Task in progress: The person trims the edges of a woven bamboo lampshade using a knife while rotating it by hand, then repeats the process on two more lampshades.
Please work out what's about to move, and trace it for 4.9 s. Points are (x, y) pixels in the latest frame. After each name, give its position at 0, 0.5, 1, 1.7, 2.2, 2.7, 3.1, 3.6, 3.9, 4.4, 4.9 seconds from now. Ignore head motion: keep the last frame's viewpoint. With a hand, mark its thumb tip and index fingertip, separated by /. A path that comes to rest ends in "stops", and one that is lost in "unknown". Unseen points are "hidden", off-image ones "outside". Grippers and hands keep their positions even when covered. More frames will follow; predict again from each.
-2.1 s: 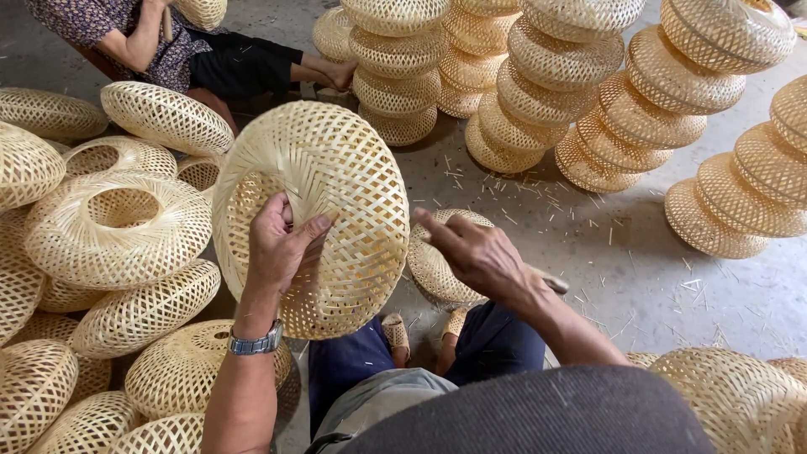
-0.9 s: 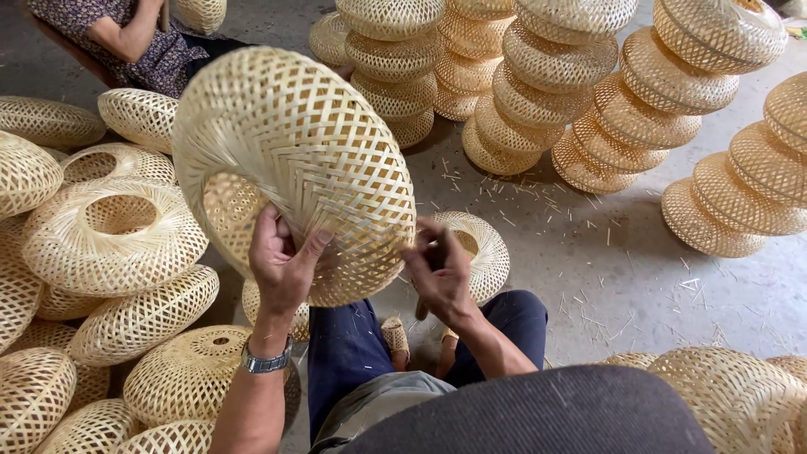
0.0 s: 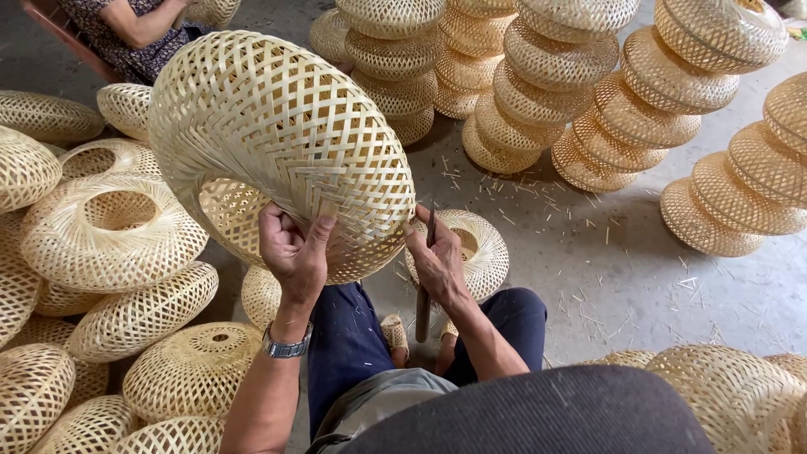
woven bamboo lampshade: (282, 158) (282, 177) (268, 171) (275, 188) (285, 190) (256, 176) (296, 198) (326, 213) (320, 209) (298, 182) (306, 178)
long-handled knife: (426, 275) (421, 286) (419, 276) (448, 267) (443, 258) (459, 258) (469, 245) (483, 243) (483, 253) (466, 259) (444, 258)
left hand: (328, 218)/(299, 199) (304, 200)/(289, 194) (302, 206)/(281, 197) (291, 209)/(274, 201) (302, 214)/(287, 208) (312, 220)/(289, 213) (316, 218)/(302, 210) (328, 214)/(324, 200) (319, 211)/(314, 198) (320, 213)/(306, 200) (326, 225)/(314, 205)
right hand: (406, 224)/(406, 209) (401, 241)/(408, 217) (384, 241)/(398, 193) (431, 215)/(436, 190) (402, 232)/(408, 190) (387, 239)/(384, 188) (413, 234)/(385, 213) (429, 243)/(396, 232) (444, 223)/(440, 185) (410, 249)/(411, 194) (394, 249)/(403, 215)

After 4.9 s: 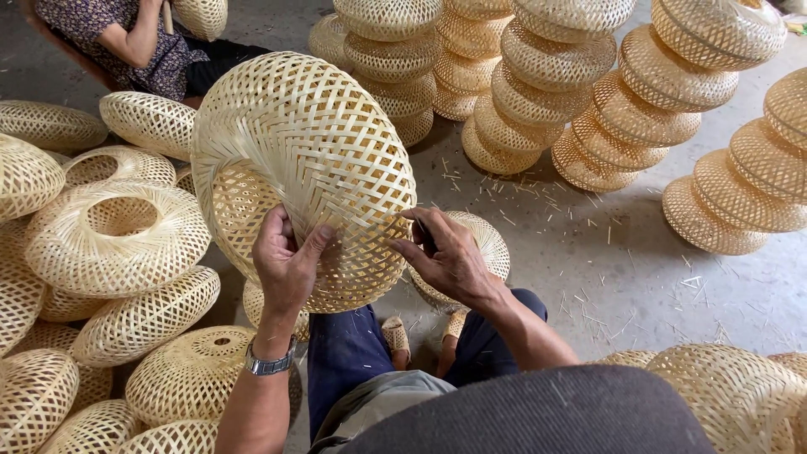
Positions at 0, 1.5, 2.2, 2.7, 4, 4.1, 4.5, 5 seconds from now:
woven bamboo lampshade: (304, 182) (325, 226) (325, 216) (311, 204) (319, 158) (323, 155) (332, 190) (313, 176)
long-handled knife: (441, 259) (436, 289) (447, 262) (456, 253) (456, 258) (452, 260) (435, 262) (428, 269)
left hand: (324, 227)/(312, 208) (351, 279)/(345, 272) (327, 233)/(316, 226) (327, 224)/(312, 208) (302, 225)/(299, 209) (292, 203)/(294, 189) (306, 198)/(303, 191) (305, 208)/(293, 197)
right hand: (392, 250)/(400, 216) (388, 279)/(417, 217) (413, 246)/(416, 222) (402, 244)/(403, 217) (416, 249)/(432, 214) (415, 251)/(431, 217) (395, 259)/(403, 229) (392, 265)/(397, 240)

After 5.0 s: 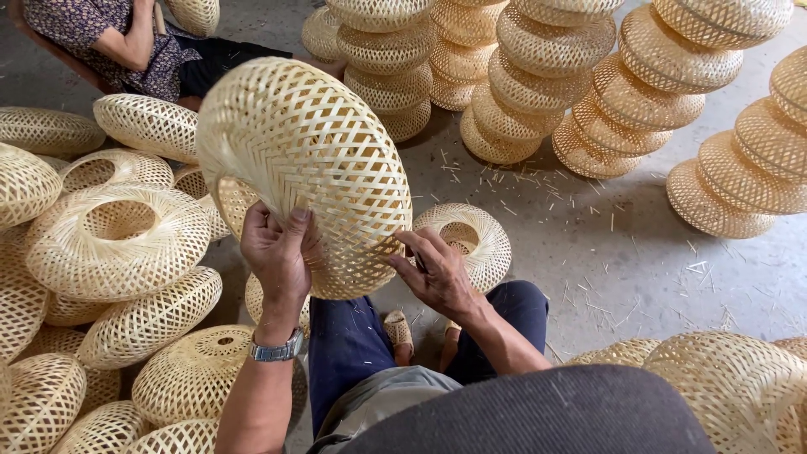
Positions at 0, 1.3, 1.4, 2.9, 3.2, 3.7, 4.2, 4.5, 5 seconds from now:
woven bamboo lampshade: (305, 178) (308, 192) (307, 193) (291, 182) (275, 180) (274, 207) (285, 233) (289, 236) (254, 223)
long-handled knife: (426, 267) (421, 264) (420, 267) (421, 305) (422, 323) (425, 309) (422, 274) (422, 275) (410, 283)
left hand: (299, 211)/(287, 200) (304, 213)/(288, 202) (305, 213)/(288, 200) (310, 194)/(300, 193) (313, 207)/(305, 220) (334, 246)/(326, 256) (351, 270)/(351, 274) (327, 244)/(333, 251) (339, 238)/(335, 228)
right hand: (389, 265)/(394, 239) (382, 261)/(392, 236) (381, 262)/(391, 240) (391, 265)/(417, 226) (413, 277)/(404, 271) (415, 266)/(407, 268) (370, 259)/(401, 198) (374, 252)/(399, 203) (377, 260)/(391, 213)

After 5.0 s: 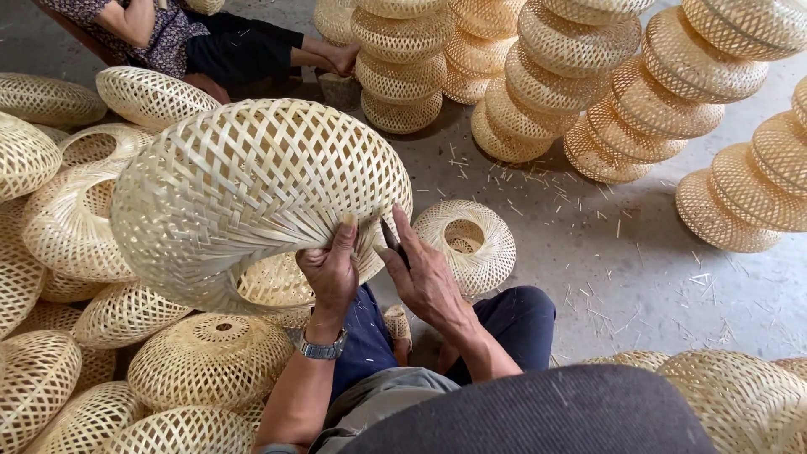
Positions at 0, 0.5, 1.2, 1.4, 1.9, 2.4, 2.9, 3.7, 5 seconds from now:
woven bamboo lampshade: (262, 206) (267, 214) (291, 221) (275, 225) (278, 212) (281, 219) (266, 216) (264, 214) (262, 211)
long-handled knife: (416, 277) (413, 280) (436, 279) (473, 259) (413, 274) (411, 274) (450, 261) (427, 277) (455, 249)
left hand: (347, 227)/(344, 216) (351, 231)/(350, 219) (354, 231)/(361, 230) (323, 226)/(331, 231) (335, 224)/(341, 224) (341, 230)/(346, 227) (328, 230)/(334, 232) (344, 232)/(355, 232) (326, 226)/(331, 217)
right hand: (384, 251)/(401, 205) (380, 246)/(385, 201) (403, 238)/(402, 208) (478, 207)/(490, 180) (387, 254)/(398, 203) (381, 251)/(382, 211) (434, 221)/(433, 189) (390, 243)/(396, 190) (392, 248)/(384, 190)

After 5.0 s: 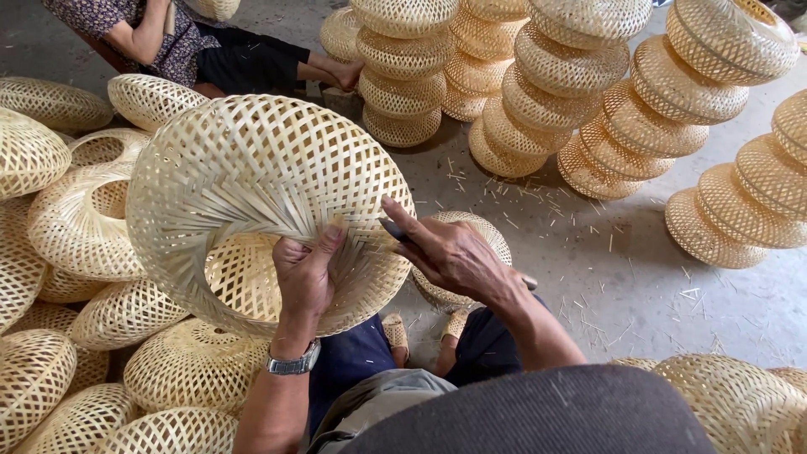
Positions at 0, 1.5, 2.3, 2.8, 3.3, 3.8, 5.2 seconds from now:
woven bamboo lampshade: (271, 214) (228, 242) (265, 221) (263, 222) (258, 221) (255, 225) (269, 208)
long-handled knife: (456, 255) (408, 295) (412, 266) (426, 267) (427, 263) (410, 269) (426, 281)
left hand: (332, 231)/(337, 222) (359, 235)/(357, 219) (326, 224)/(341, 248) (328, 225)/(342, 235) (330, 229)/(342, 254) (339, 231)/(354, 237) (319, 193)/(332, 216)
right hand: (396, 254)/(389, 198) (374, 236)/(374, 200) (384, 243)/(385, 195) (388, 233)/(389, 189) (372, 244)/(374, 187) (371, 243)/(372, 190) (402, 259)/(407, 217)

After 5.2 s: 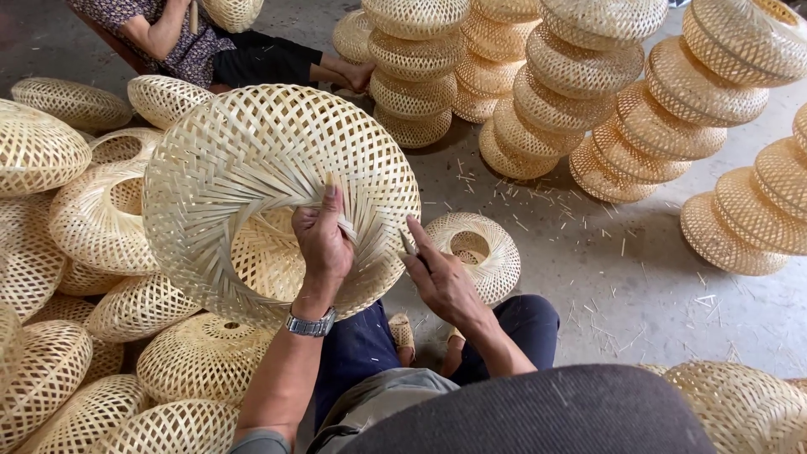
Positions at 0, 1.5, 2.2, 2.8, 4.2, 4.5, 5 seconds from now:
woven bamboo lampshade: (281, 206) (335, 171) (321, 165) (316, 184) (299, 228) (304, 220) (323, 196)
long-handled knife: (434, 281) (455, 302) (464, 264) (428, 284) (410, 289) (433, 289) (451, 297)
left hand: (330, 192)/(343, 214) (343, 171)/(335, 157) (366, 179)/(347, 162) (359, 194)/(350, 200) (336, 234)/(323, 222) (329, 229)/(326, 233) (330, 200)/(316, 182)
right hand: (410, 258)/(416, 217) (441, 250)/(446, 223) (411, 238)/(421, 189) (401, 244)/(423, 199) (379, 267)/(389, 219) (398, 256)/(398, 224) (444, 238)/(432, 220)

